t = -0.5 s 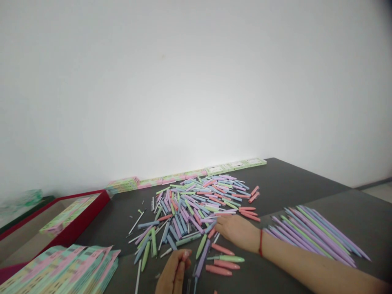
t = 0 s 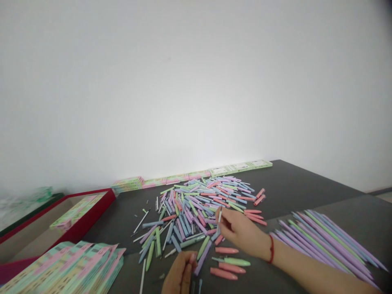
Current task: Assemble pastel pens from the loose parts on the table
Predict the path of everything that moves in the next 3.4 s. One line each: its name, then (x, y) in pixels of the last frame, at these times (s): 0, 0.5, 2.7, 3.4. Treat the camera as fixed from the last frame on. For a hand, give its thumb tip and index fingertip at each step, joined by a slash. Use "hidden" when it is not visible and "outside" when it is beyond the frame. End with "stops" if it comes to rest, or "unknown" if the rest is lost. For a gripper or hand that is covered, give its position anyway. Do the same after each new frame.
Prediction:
white pen refill: (219, 219) (209, 240) hidden hidden
coral pen grip section: hidden hidden (136, 260) (162, 259)
right hand: (220, 225)/(217, 229) (208, 244)/(207, 249) (215, 265)/(215, 256) (170, 258)/(171, 256)

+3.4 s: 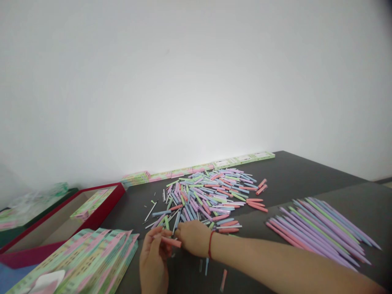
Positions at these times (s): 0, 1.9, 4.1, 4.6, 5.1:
coral pen grip section: (171, 242) (213, 257) (214, 248) stops
small clear pen tip: hidden hidden hidden (176, 195) (220, 242)
left hand: (163, 233)/(162, 230) (198, 269)/(206, 262) (163, 200)/(160, 198) (181, 196)/(181, 200) (221, 245)/(216, 250)
right hand: (178, 242)/(179, 240) (231, 239)/(220, 237) (231, 244)/(218, 240) (227, 239)/(219, 234) (222, 247)/(219, 246)

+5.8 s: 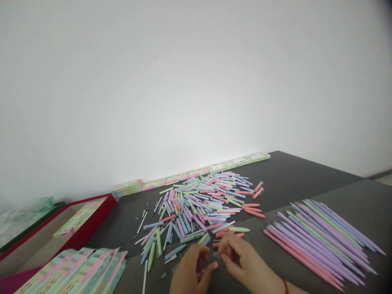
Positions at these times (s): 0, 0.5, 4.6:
right hand: (224, 258)/(224, 260) (222, 250)/(227, 260) (225, 269)/(220, 262)

